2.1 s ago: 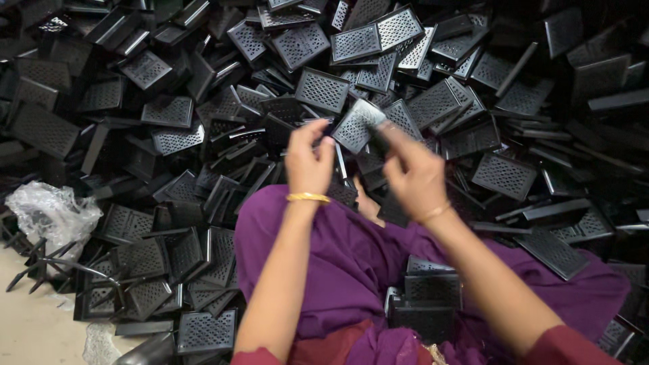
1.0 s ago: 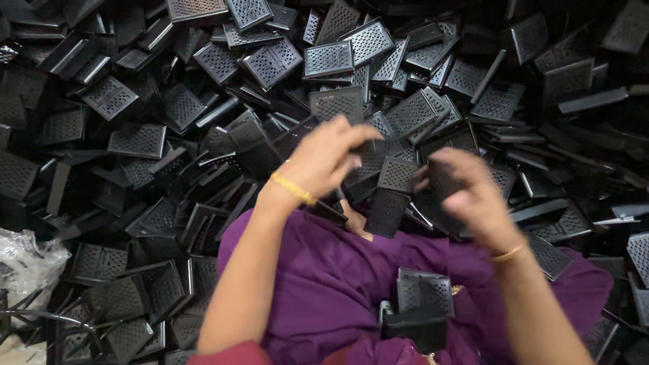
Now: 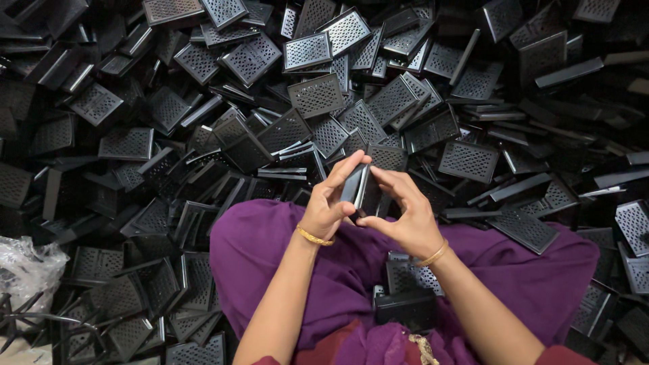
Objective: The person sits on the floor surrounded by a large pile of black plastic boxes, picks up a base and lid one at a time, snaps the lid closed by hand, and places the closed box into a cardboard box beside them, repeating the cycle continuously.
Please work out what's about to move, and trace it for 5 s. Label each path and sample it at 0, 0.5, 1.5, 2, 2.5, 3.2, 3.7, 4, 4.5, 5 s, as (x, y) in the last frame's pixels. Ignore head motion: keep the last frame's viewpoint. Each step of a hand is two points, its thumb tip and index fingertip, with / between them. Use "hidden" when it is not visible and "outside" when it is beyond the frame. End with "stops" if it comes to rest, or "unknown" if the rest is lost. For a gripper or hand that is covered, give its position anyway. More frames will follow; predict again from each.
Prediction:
black perforated plastic lid: (369, 193) (381, 194) (360, 185) (402, 286) (406, 294) hidden hidden hidden hidden hidden
black plastic box base: (353, 189) (351, 188) (356, 192) (405, 295) (401, 318) stops
black perforated plastic lid: (374, 199) (374, 199) (374, 199) (374, 199) (380, 209) (276, 249) (342, 176) (324, 217) (331, 225) (334, 233)
black plastic box base: hidden hidden hidden hidden hidden (105, 187) (233, 160) (294, 227) (297, 236) (310, 246)
left hand: (353, 209)/(362, 154) (357, 211)/(360, 158) (321, 164)/(341, 157) (360, 184)/(353, 176) (374, 195)/(376, 189) (141, 178)/(114, 173) (228, 193)/(218, 172) (294, 206)/(303, 172) (303, 257)/(300, 184) (321, 269)/(313, 197)
right hand: (360, 223)/(373, 169) (371, 223)/(384, 170) (366, 210)/(368, 176) (427, 293)/(410, 266) (389, 204)/(392, 168) (275, 274)/(258, 230) (342, 196)/(348, 144) (330, 232)/(311, 192) (324, 260)/(324, 191) (325, 266)/(330, 193)

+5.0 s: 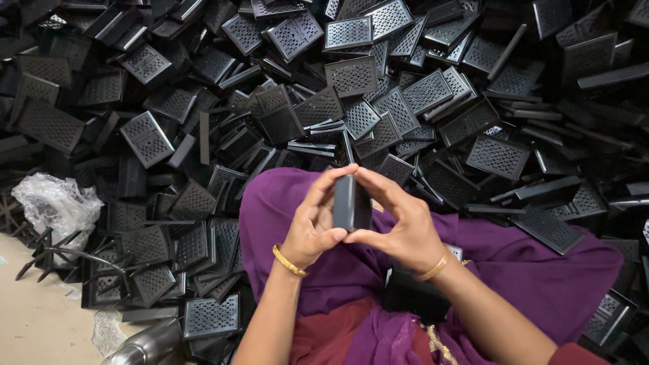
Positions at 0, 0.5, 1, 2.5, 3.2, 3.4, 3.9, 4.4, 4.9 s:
black perforated plastic lid: (360, 204) (357, 195) (399, 267) (399, 267) (399, 267) (399, 267) (399, 267) (399, 267) hidden
black plastic box base: (344, 204) (354, 204) (398, 273) (398, 273) (398, 273) (398, 273) (398, 273) (398, 273) hidden
black perforated plastic lid: (394, 171) (394, 171) (389, 178) (359, 207) (352, 206) (354, 205) (360, 202) (390, 265) (390, 265)
black plastic box base: (182, 151) (182, 151) (184, 152) (345, 209) (349, 214) (350, 214) (356, 210) (392, 271) (392, 271)
black perforated plastic lid: hidden hidden hidden hidden hidden hidden hidden (375, 176) (342, 192)
black plastic box base: hidden hidden hidden hidden hidden hidden hidden (217, 111) (263, 192)
left hand: (345, 235)/(342, 170) (312, 187)/(325, 170) (199, 161)/(178, 142) (348, 228)/(342, 170) (304, 192)/(319, 177) (304, 191)/(320, 176) (307, 183)/(323, 168) (211, 123)/(205, 107) (282, 203)/(275, 168)
right hand: (347, 236)/(359, 167) (382, 220)/(370, 193) (412, 217)/(391, 197) (349, 240)/(353, 175) (376, 230)/(361, 198) (378, 230)/(364, 194) (381, 224)/(373, 192) (374, 169)/(377, 158) (357, 188)/(350, 172)

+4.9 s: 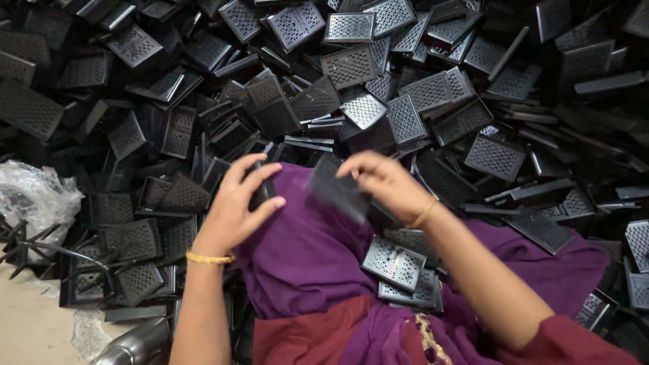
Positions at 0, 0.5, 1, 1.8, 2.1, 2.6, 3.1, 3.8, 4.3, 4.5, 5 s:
black perforated plastic lid: (340, 189) (341, 194) (351, 217) (342, 195) (355, 202) (367, 204) (384, 223) (373, 206) (391, 258) (394, 294) (394, 294)
black plastic box base: (262, 188) (275, 207) (329, 217) (335, 204) (346, 207) (355, 210) (365, 222) (367, 215) (390, 264) (393, 297) (393, 297)
left hand: (281, 200)/(274, 163) (292, 236)/(269, 165) (346, 258)/(334, 176) (302, 186)/(315, 168) (337, 196)/(328, 165) (374, 249)/(355, 168) (382, 267)/(373, 182) (332, 192)/(340, 174) (345, 175)/(353, 169) (372, 173)/(373, 166) (390, 225)/(388, 219)
right hand: (355, 185)/(348, 169) (331, 228)/(333, 164) (346, 254)/(343, 184) (371, 226)/(360, 193) (367, 231)/(359, 199) (377, 233)/(388, 221) (378, 258)/(386, 195) (379, 229)/(384, 199) (418, 272)/(402, 241) (421, 225)/(410, 209) (379, 196)/(383, 177)

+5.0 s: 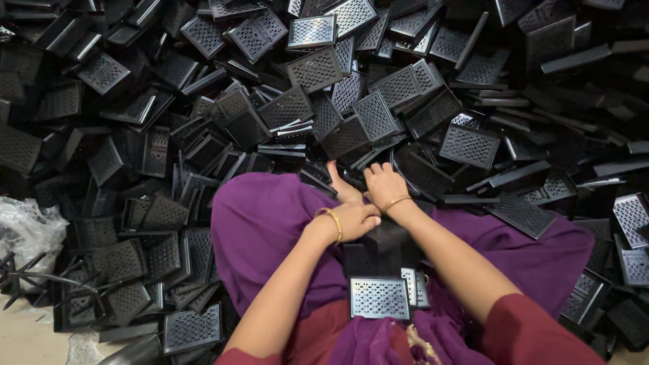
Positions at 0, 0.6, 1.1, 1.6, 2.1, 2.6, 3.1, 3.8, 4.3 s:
black plastic box base: (377, 162) (368, 166) (347, 154) (308, 145) (311, 161) (329, 153) (341, 165) (356, 163) (373, 156)
black perforated plastic lid: (375, 117) (375, 117) (375, 117) (382, 108) (340, 170) (351, 161) (353, 165) (362, 155) (378, 150)
left hand: (378, 223)/(376, 217) (377, 217)/(378, 212) (350, 154)/(339, 133) (272, 130)/(296, 107) (287, 144)/(305, 129) (332, 166)/(331, 122) (345, 168)/(353, 145) (326, 139)/(337, 131) (353, 144)/(357, 131)
right hand: (367, 194)/(369, 175) (380, 179)/(384, 161) (362, 168)/(363, 155) (392, 129)/(393, 110) (332, 194)/(346, 164) (343, 186)/(352, 135) (350, 189)/(358, 143) (363, 185)/(372, 145) (384, 179)/(388, 151)

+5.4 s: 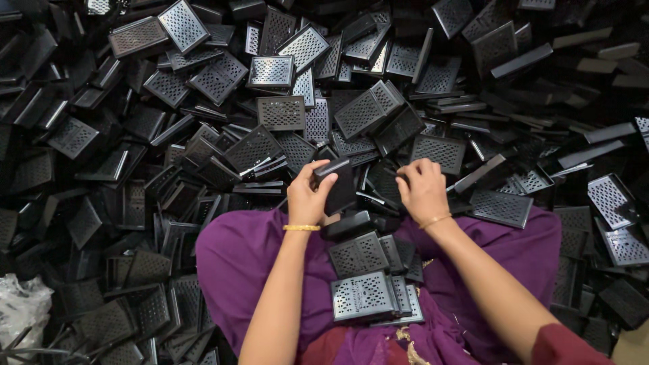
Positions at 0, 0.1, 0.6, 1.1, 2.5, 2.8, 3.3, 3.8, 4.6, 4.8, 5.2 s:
black plastic box base: (336, 185) (346, 194) (351, 221) (354, 221) (326, 199) (328, 200) (316, 196) (328, 202) (309, 197) (305, 192) (298, 196)
black perforated plastic lid: hidden hidden hidden hidden hidden (411, 143) (334, 183) (339, 197) (313, 190) (309, 186) (303, 189)
left hand: (336, 178)/(330, 163) (342, 183)/(339, 168) (362, 240)/(361, 210) (356, 192)/(352, 193) (308, 169)/(305, 151) (299, 169)/(306, 154) (311, 183)/(309, 153) (323, 190)/(338, 165) (281, 172)/(301, 174) (278, 173)/(301, 173) (268, 172)/(293, 171)
right hand: (398, 181)/(400, 169) (392, 187)/(390, 171) (396, 225)/(384, 210) (385, 243)/(377, 235) (372, 187)/(375, 174) (394, 165)/(397, 158) (332, 212)/(338, 173) (333, 217)/(339, 177) (329, 213)/(323, 186) (330, 211)/(327, 184) (326, 214)/(321, 185)

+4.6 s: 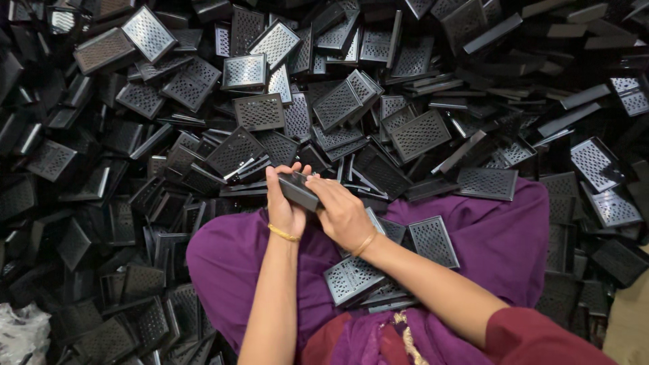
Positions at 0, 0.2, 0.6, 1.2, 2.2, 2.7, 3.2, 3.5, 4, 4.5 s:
black plastic box base: (298, 194) (293, 189) (287, 194) (275, 196) (340, 231) hidden hidden hidden hidden hidden
black perforated plastic lid: (301, 187) (297, 183) (291, 186) (278, 191) (343, 225) hidden hidden hidden hidden hidden
black perforated plastic box: (433, 243) (433, 243) (433, 243) (433, 243) (418, 249) (406, 215) (406, 210) (371, 202) (348, 215) (319, 211)
black perforated plastic box: hidden hidden hidden hidden hidden (344, 227) (327, 207) (302, 200) (321, 198) (278, 168)
left hand: (267, 171)/(287, 172) (265, 173)/(288, 171) (255, 173)/(279, 169) (238, 181)/(268, 180) (294, 195)/(285, 162) (345, 226)/(341, 205) (328, 200)/(322, 191) (300, 178)/(286, 189) (321, 183)/(320, 184) (260, 164)/(243, 146)
right hand: (319, 207)/(310, 181) (320, 205)/(313, 178) (316, 208)/(307, 180) (300, 219)/(298, 188) (422, 258)/(437, 223) (411, 222)/(398, 209) (408, 210)/(392, 200) (376, 203)/(363, 192) (346, 223)/(335, 205) (325, 230)/(330, 183)

